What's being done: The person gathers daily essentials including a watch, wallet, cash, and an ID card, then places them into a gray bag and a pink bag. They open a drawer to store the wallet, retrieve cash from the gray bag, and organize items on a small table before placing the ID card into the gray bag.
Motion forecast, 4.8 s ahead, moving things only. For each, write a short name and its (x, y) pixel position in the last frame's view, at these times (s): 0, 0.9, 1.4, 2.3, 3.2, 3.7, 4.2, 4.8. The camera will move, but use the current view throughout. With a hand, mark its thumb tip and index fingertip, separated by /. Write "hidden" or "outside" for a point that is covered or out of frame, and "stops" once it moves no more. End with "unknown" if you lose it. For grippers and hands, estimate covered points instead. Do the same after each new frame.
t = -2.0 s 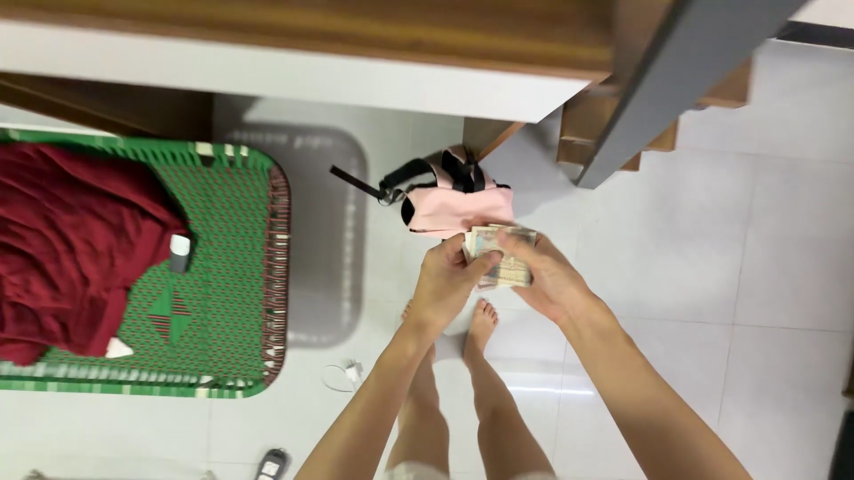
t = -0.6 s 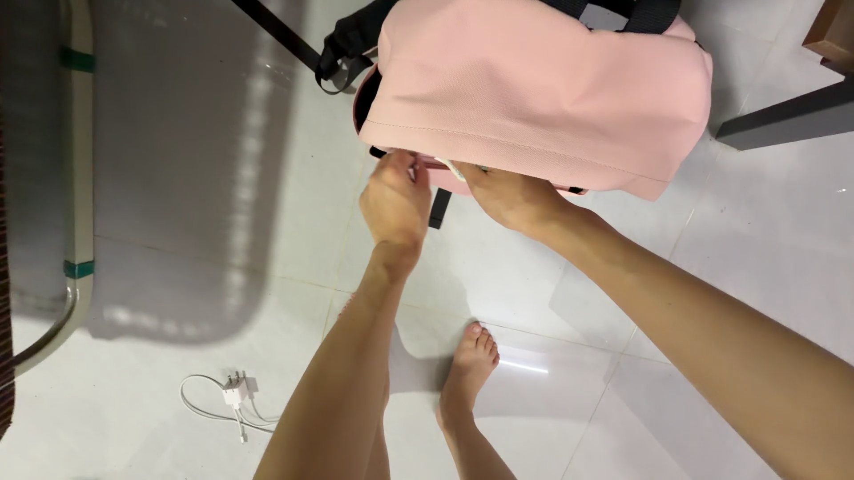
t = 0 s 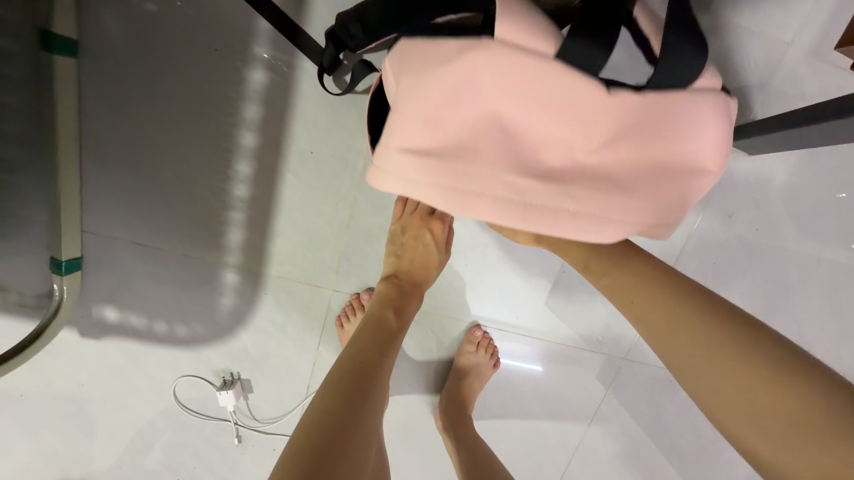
pink backpack with black straps: (550, 133) (561, 125) (538, 134) (500, 167) (500, 167) (500, 167) (500, 167) hidden
left hand: (445, 223)/(447, 204) (436, 229)/(442, 216) (481, 205)/(479, 201) (382, 266)/(386, 264) unknown
right hand: (492, 172)/(489, 169) (477, 168)/(469, 155) (569, 212)/(562, 184) (604, 353)/(582, 335) unknown

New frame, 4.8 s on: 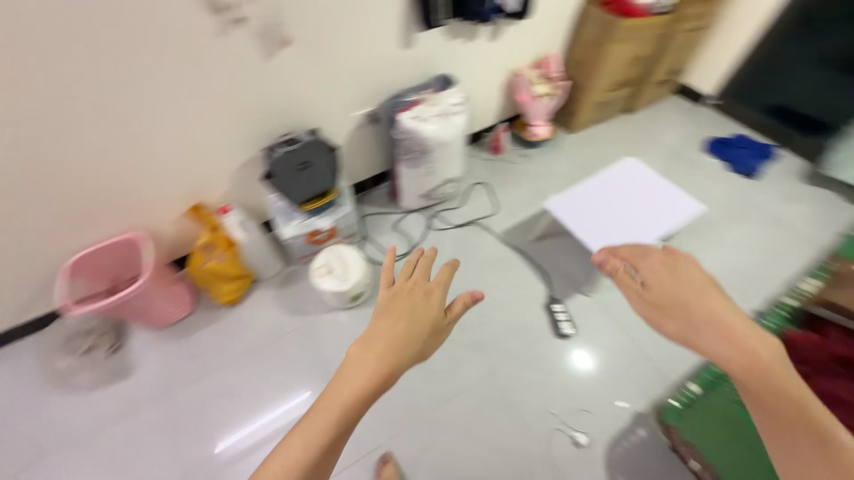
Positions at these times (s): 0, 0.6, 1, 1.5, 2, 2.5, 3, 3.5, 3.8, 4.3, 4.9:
gray bag with handles: (302, 169) (302, 169) (302, 169) (302, 169) (302, 162) (292, 124) (272, 113) (284, 149) (247, 63) stops
left hand: (477, 296)/(451, 262) (266, 164)/(256, 163) (243, 111)/(234, 115) (229, 103)/(220, 106) (242, 143)/(228, 148) (253, 90)/(245, 90) (265, 121)/(260, 125) (262, 126)/(257, 129) (241, 60)/(239, 62) outside outside
right hand: (600, 261)/(603, 264) (317, 112)/(333, 119) (280, 65)/(292, 72) (289, 105)/(297, 106) (312, 162)/(307, 145) (287, 114)/(294, 118) (278, 107)/(282, 114) (306, 149)/(305, 149) (266, 58)/(265, 64) outside outside

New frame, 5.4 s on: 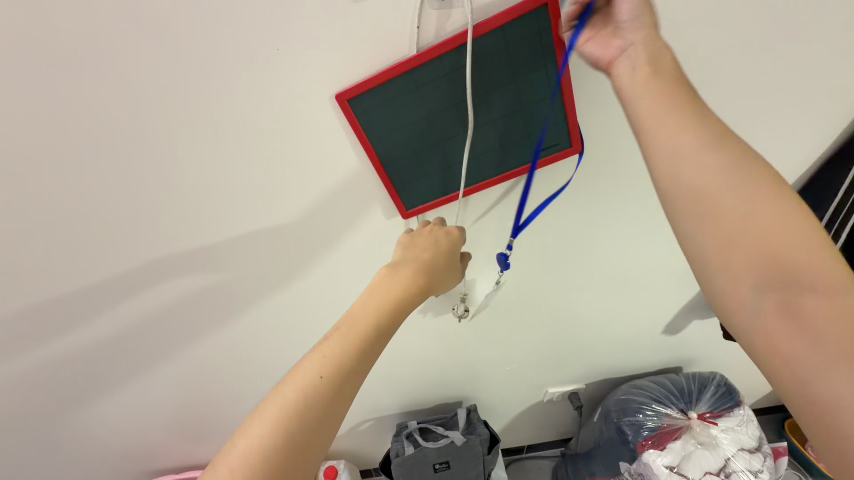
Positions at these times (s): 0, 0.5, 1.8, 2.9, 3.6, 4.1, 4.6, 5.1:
ID card with blue lanyard: (525, 346) (549, 393) outside (516, 434) (450, 381) (436, 370) (455, 334) (478, 411)
left hand: (464, 261)/(453, 252) (500, 372)/(476, 325) (509, 403)/(515, 419) (482, 424)/(486, 418) (421, 382)/(421, 381) (406, 374)/(407, 374) (417, 351)/(423, 346) (454, 402)/(455, 392)

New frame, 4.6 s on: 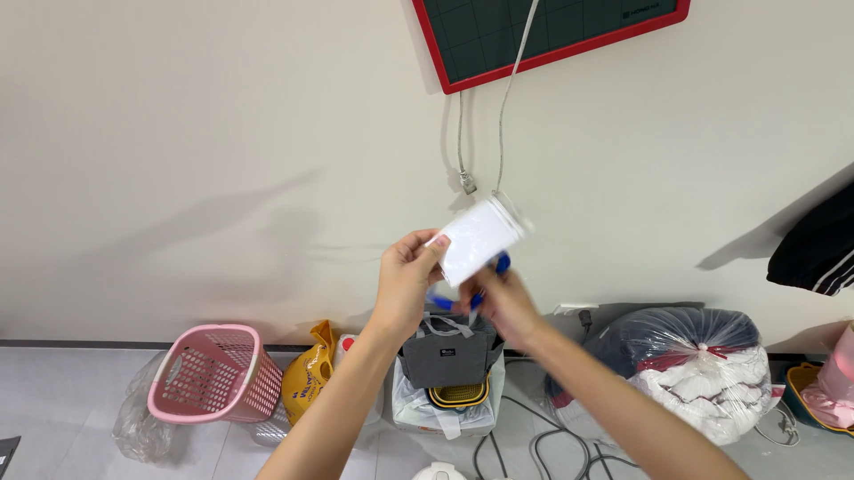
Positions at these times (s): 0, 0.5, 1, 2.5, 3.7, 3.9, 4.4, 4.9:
gray bag with handles: (448, 349) (448, 349) (448, 349) (448, 349) (434, 335) (438, 341) (434, 346) (448, 332)
ID card with blue lanyard: (478, 239) (487, 313) (461, 239) (456, 343) (397, 319) (400, 324) (406, 346) (418, 347)
left hand: (440, 238)/(447, 235) (471, 294)/(473, 286) (427, 245)/(432, 244) (441, 318)/(443, 321) (402, 351)/(393, 338) (404, 372)/(396, 348) (406, 382)/(401, 356) (414, 356)/(416, 357)
right hand: (479, 267)/(464, 278) (487, 220)/(445, 239) (488, 272)/(450, 316) (455, 312)/(460, 338) (391, 311)/(398, 311) (389, 319)/(397, 318) (399, 339)/(407, 336) (411, 332)/(411, 331)

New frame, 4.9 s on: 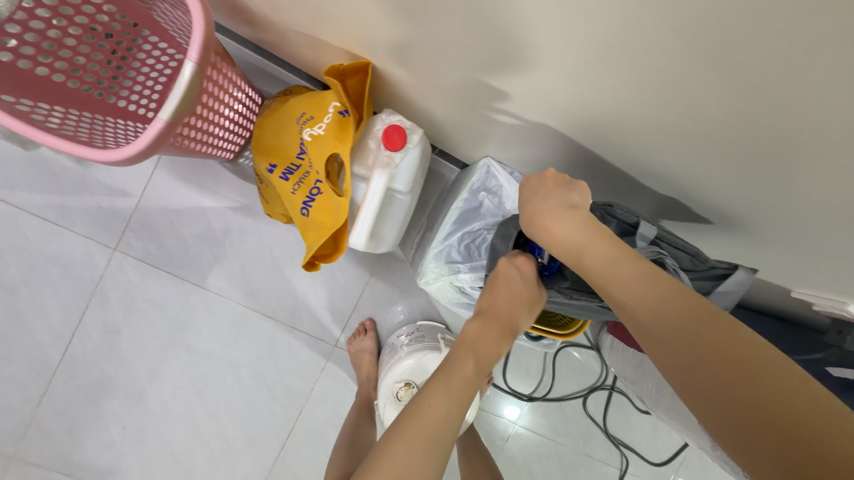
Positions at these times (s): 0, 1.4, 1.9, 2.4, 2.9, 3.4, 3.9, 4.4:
gray bag with handles: (621, 267) (595, 283) (580, 270) (585, 260) (633, 261) (622, 273) (746, 335) (746, 335)
ID card with blue lanyard: (539, 255) (559, 249) (510, 251) (494, 256) (551, 217) (538, 235) hidden hidden
left hand: (528, 277)/(528, 275) (504, 263)/(488, 259) (473, 266)/(470, 266) (478, 263)/(473, 268) (527, 254)/(520, 249) (525, 253)/(518, 244) outside unknown
right hand: (541, 218)/(537, 210) (549, 228)/(548, 221) (502, 214)/(503, 203) (490, 239)/(511, 233) (553, 255)/(558, 248) (573, 238)/(564, 227) outside unknown

